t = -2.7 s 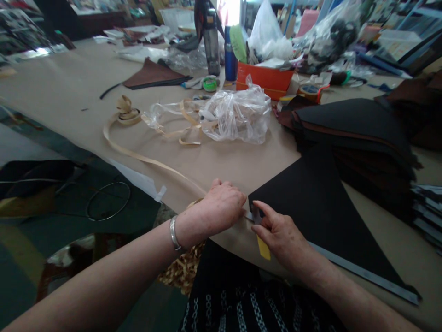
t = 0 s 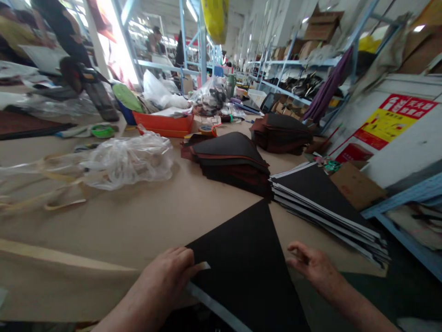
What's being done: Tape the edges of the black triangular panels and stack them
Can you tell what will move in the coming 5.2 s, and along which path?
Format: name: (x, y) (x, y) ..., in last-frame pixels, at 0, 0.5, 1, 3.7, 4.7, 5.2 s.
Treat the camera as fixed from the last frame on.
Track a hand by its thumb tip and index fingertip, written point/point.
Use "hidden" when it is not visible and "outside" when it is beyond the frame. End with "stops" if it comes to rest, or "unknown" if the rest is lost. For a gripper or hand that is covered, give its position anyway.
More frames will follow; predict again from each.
black triangular panel: (245, 267) (243, 247) (239, 237) (231, 256) stops
long tape strip with tan backing: (76, 262) (67, 264) (98, 259) (126, 313) outside outside
small yellow-handled cutting blade: (296, 255) hidden hidden (269, 198) (272, 197) (274, 198)
left hand: (201, 265)/(189, 279) (213, 266)/(212, 275) (234, 254)/(232, 264) unknown
right hand: (285, 261)/(284, 255) (264, 239)/(260, 232) unknown

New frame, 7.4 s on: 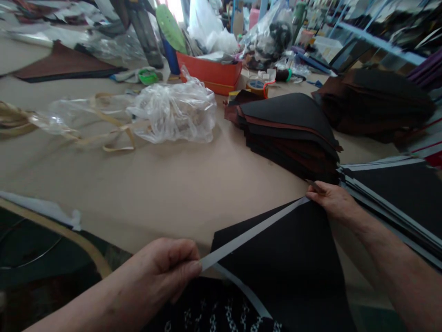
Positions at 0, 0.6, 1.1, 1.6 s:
long tape strip with tan backing: (214, 256) (203, 243) (201, 244) (30, 241)
small yellow-handled cutting blade: (314, 186) (320, 188) (297, 196) (216, 229)
left hand: (206, 266)/(187, 287) (194, 246)/(182, 264) stops
right hand: (308, 194)/(311, 197) (307, 198)/(313, 197) (282, 205)/(282, 204) (214, 236)/(225, 235)

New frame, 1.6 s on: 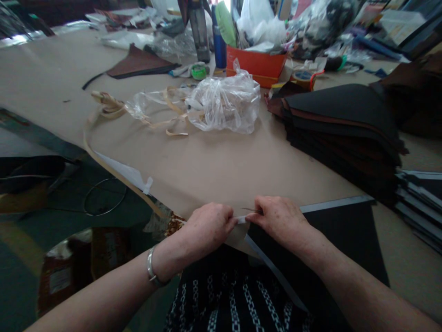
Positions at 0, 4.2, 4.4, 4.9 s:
black triangular panel: (338, 104) (340, 89) (358, 66) (306, 185)
long tape strip with tan backing: (135, 189) (228, 171) (232, 171) (289, 208)
small yellow-handled cutting blade: (253, 210) hidden hidden (329, 246)
left hand: (237, 219)/(225, 231) (223, 182)/(222, 182) (226, 179)/(224, 180) (281, 211)/(271, 218)
right hand: (250, 216)/(261, 217) (386, 92)/(372, 94) (393, 122)/(376, 116) (332, 238)/(319, 226)

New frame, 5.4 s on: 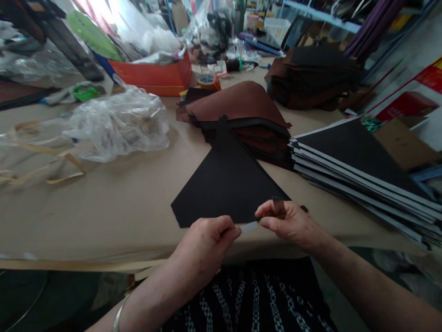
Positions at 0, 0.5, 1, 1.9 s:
long tape strip with tan backing: (245, 227) (235, 219) stops
small yellow-handled cutting blade: (278, 207) (311, 191) (313, 202) (315, 200)
left hand: (238, 229)/(227, 246) (219, 224)/(207, 240) (207, 224)/(194, 238) (206, 221)/(197, 233)
right hand: (260, 223)/(257, 220) (296, 202)/(302, 207) (306, 208)/(309, 214) (305, 207)/(307, 209)

